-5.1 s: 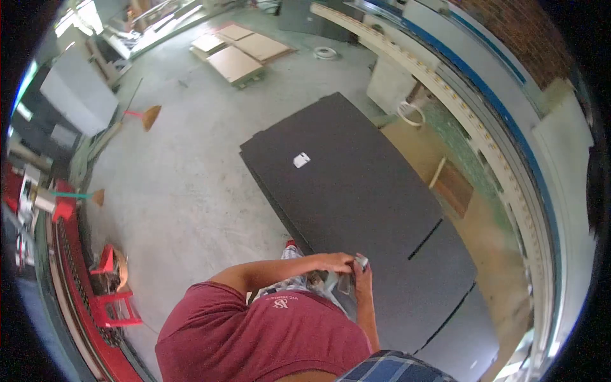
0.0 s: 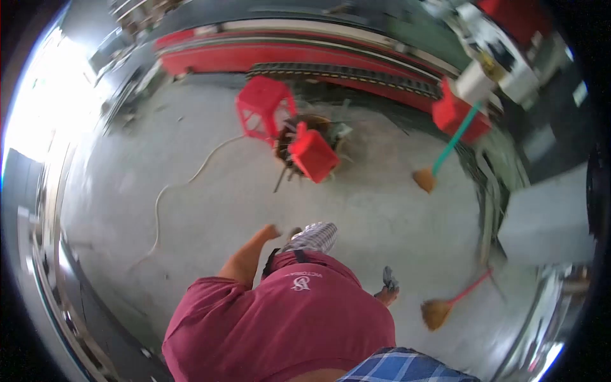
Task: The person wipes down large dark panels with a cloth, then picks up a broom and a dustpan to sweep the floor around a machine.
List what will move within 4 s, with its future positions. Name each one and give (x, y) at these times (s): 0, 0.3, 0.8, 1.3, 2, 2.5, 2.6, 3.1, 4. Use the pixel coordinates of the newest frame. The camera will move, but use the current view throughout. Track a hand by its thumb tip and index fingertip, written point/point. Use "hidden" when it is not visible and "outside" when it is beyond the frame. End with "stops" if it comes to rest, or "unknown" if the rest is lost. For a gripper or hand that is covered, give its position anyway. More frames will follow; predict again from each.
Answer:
grey cloth: hidden (402, 279) (469, 212) (465, 195) (527, 69) (532, 83) (530, 88) (478, 71) hidden
left hand: (282, 235)/(276, 231) (291, 230)/(285, 231) (396, 150)/(394, 151) (363, 158)/(359, 160) (430, 102)/(430, 104) (412, 97)/(411, 97) (423, 90)/(421, 91) (464, 86)/(464, 89) (448, 65)/(445, 65)

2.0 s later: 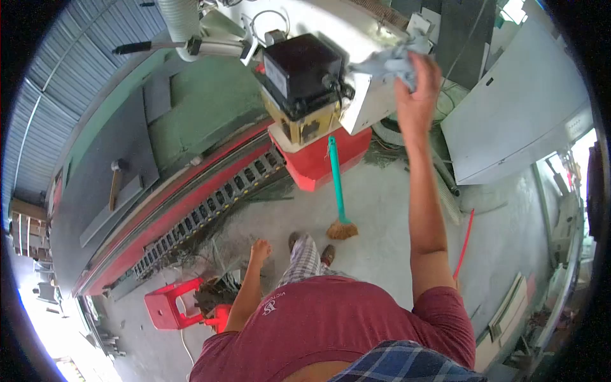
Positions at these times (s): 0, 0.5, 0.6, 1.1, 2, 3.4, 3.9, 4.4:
grey cloth: (393, 63) (446, 107) (442, 114) (302, 198) hidden hidden hidden hidden
green-handled straw broom: (338, 191) (338, 191) (338, 191) (338, 191) (338, 191) (337, 221) (352, 264) (358, 293)
left hand: (267, 243)/(269, 244) (249, 235)/(249, 233) (252, 211)/(251, 211) (286, 190)/(291, 187) (249, 136)/(248, 135) (293, 187)/(290, 188) (319, 195)/(317, 194) (352, 207)/(348, 207)
right hand: (404, 83)/(418, 61) (428, 113)/(446, 113) (414, 121)/(434, 119) (299, 182)/(302, 177) (333, 201)/(326, 201) (349, 217)/(347, 221) (367, 265)/(361, 268) (373, 297)/(369, 297)

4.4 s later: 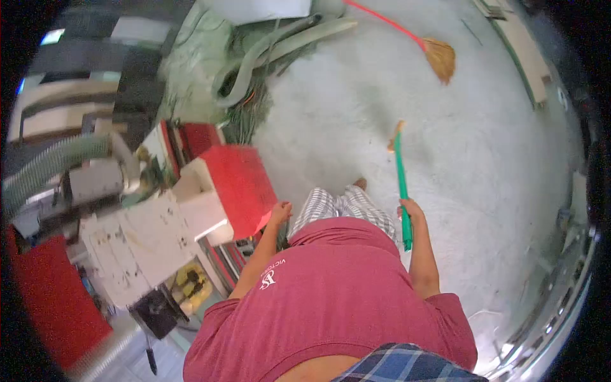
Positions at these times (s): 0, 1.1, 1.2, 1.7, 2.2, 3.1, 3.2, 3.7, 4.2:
green-handled straw broom: (401, 180) (346, 216) (337, 211) (336, 225) (360, 226) (391, 223) (390, 218) (399, 232) (399, 227)
left hand: (291, 204)/(291, 204) (367, 62)/(364, 63) (383, 71)/(381, 71) (430, 153)/(427, 150) (461, 188)/(457, 184) (484, 267)/(483, 263) (477, 278)/(477, 274) (430, 321)/(430, 319) (381, 329)/(381, 328)
right hand: (401, 199)/(400, 203) (343, 219)/(338, 221) (329, 213)/(324, 216) (335, 240)/(328, 240) (349, 236)/(343, 234) (415, 245)/(410, 241) (420, 247)/(415, 242) (425, 271)/(414, 267) (422, 267)/(407, 263)

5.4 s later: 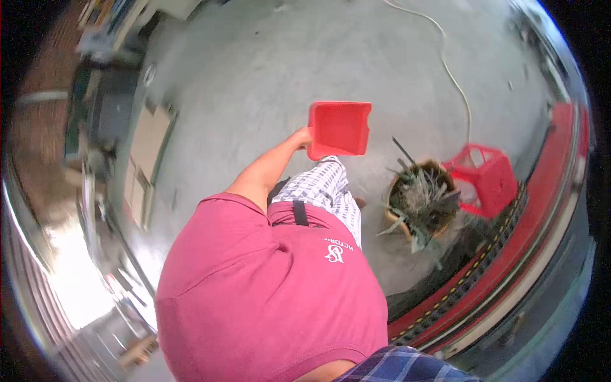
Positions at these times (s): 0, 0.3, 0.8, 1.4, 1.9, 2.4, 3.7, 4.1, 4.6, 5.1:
green-handled straw broom: hidden hidden hidden (235, 45) (244, 21) (237, 8) (209, 16) (178, 62) (212, 8) (212, 2)
red plastic dustpan: (339, 129) (283, 147) (252, 124) (228, 151) (214, 104) (206, 102) (193, 102) (186, 115) (196, 99) (185, 65)
left hand: (317, 145)/(317, 145) (269, 163)/(271, 163) (222, 134)/(224, 135) (211, 136)/(214, 135) (193, 85)/(198, 84) (188, 82)/(192, 81) (173, 85)/(177, 84) (165, 88)/(169, 87) (174, 76)/(177, 73) (165, 53)/(169, 51)
right hand: (364, 262)/(369, 260) (375, 227)/(380, 224) (332, 166)/(338, 164) (245, 45)/(251, 48) (251, 19)/(254, 20) (241, 8)/(245, 10) (212, 16)/(216, 17) (180, 61)/(184, 62) (215, 5)/(218, 7) outside/(217, 1)

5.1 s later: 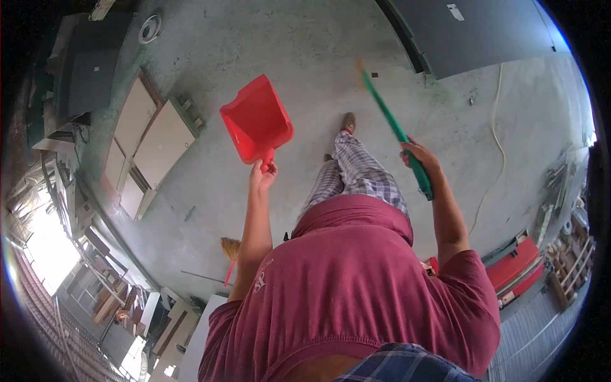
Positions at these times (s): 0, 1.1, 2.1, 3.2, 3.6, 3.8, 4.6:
green-handled straw broom: (394, 126) (208, 177) (229, 108) (198, 76) (145, 111) (145, 107) (187, 63)
red plastic dustpan: (256, 120) (171, 188) (177, 181) (148, 154) (151, 155) (150, 157) (133, 119)
left hand: (260, 160)/(268, 157) (183, 214)/(186, 208) (186, 201)/(190, 196) (154, 172)/(157, 169) (154, 175)/(158, 171) (153, 177)/(157, 173) (135, 142)/(138, 138)
right hand: (404, 143)/(403, 137) (216, 181)/(220, 178) (233, 124)/(239, 118) (197, 85)/(203, 82) (147, 115)/(153, 112) (147, 110)/(152, 109) (185, 76)/(192, 72)

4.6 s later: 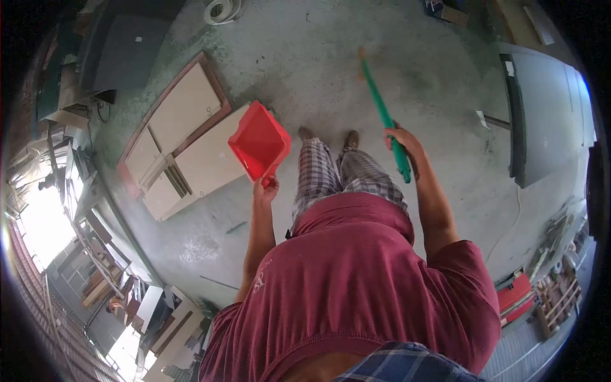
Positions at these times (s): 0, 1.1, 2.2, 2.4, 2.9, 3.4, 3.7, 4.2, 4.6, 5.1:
green-handled straw broom: (384, 113) (389, 73) (268, 60) (306, 56) (228, 75) (287, 63) (328, 48) (210, 53) (255, 20) (342, 13)
red plastic dustpan: (259, 141) (223, 104) (200, 130) (198, 111) (198, 120) (206, 130) (204, 114) (195, 105) (205, 108) (199, 55)
left hand: (262, 175)/(268, 171) (221, 136)/(228, 132) (201, 153)/(208, 148) (198, 139)/(205, 135) (199, 143)/(205, 140) (208, 150)/(212, 145) (206, 139)/(212, 136) (198, 130)/(203, 127) (205, 128)/(212, 126) (197, 80)/(203, 79)
right hand: (383, 130)/(385, 125) (388, 81)/(389, 85) (282, 66)/(286, 72) (310, 64)/(313, 69) (237, 81)/(242, 85) (299, 70)/(304, 75) (327, 58)/(333, 60) (219, 57)/(223, 59) (264, 24)/(268, 29) (344, 22)/(348, 25)

